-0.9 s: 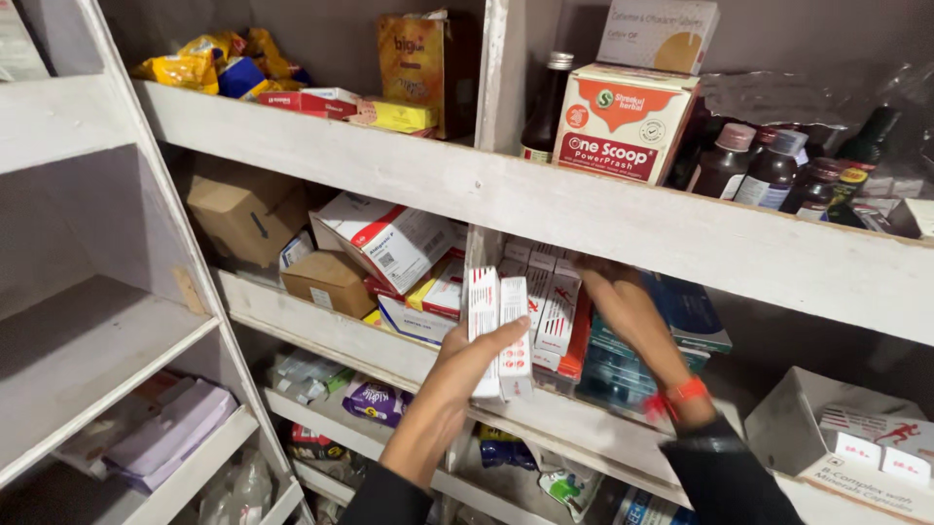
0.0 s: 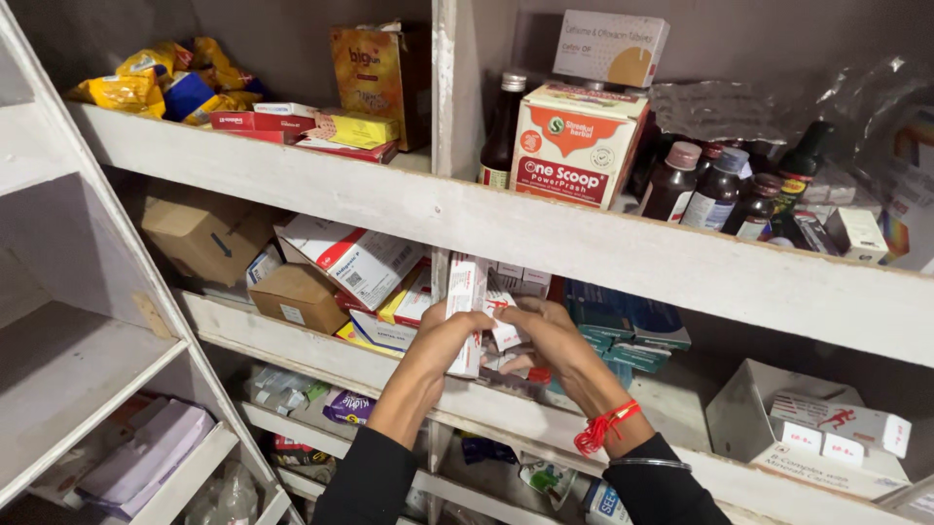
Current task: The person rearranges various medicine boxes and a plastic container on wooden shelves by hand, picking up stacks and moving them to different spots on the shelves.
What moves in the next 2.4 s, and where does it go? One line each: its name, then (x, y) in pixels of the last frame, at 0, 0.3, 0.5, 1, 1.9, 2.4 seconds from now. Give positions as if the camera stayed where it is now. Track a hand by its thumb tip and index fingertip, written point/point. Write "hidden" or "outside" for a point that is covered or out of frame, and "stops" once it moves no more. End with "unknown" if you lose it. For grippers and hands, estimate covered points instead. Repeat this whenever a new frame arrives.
white medicine box with red runner logo: (466, 312) (460, 313) (452, 324) (462, 335) (501, 306) (499, 308)
white medicine box with red runner logo: (502, 321) (489, 315) (486, 309) (497, 316) (530, 311) (531, 309)
left hand: (485, 318)/(493, 307) (483, 316)/(476, 304) (470, 318)/(457, 310) (462, 312)/(463, 325) (493, 306)/(485, 317) (478, 335)/(470, 309)
right hand: (504, 303)/(495, 312) (495, 289)/(498, 311) (501, 286)/(507, 307) (500, 287)/(505, 293) (499, 357)/(522, 305) (493, 344)/(518, 301)

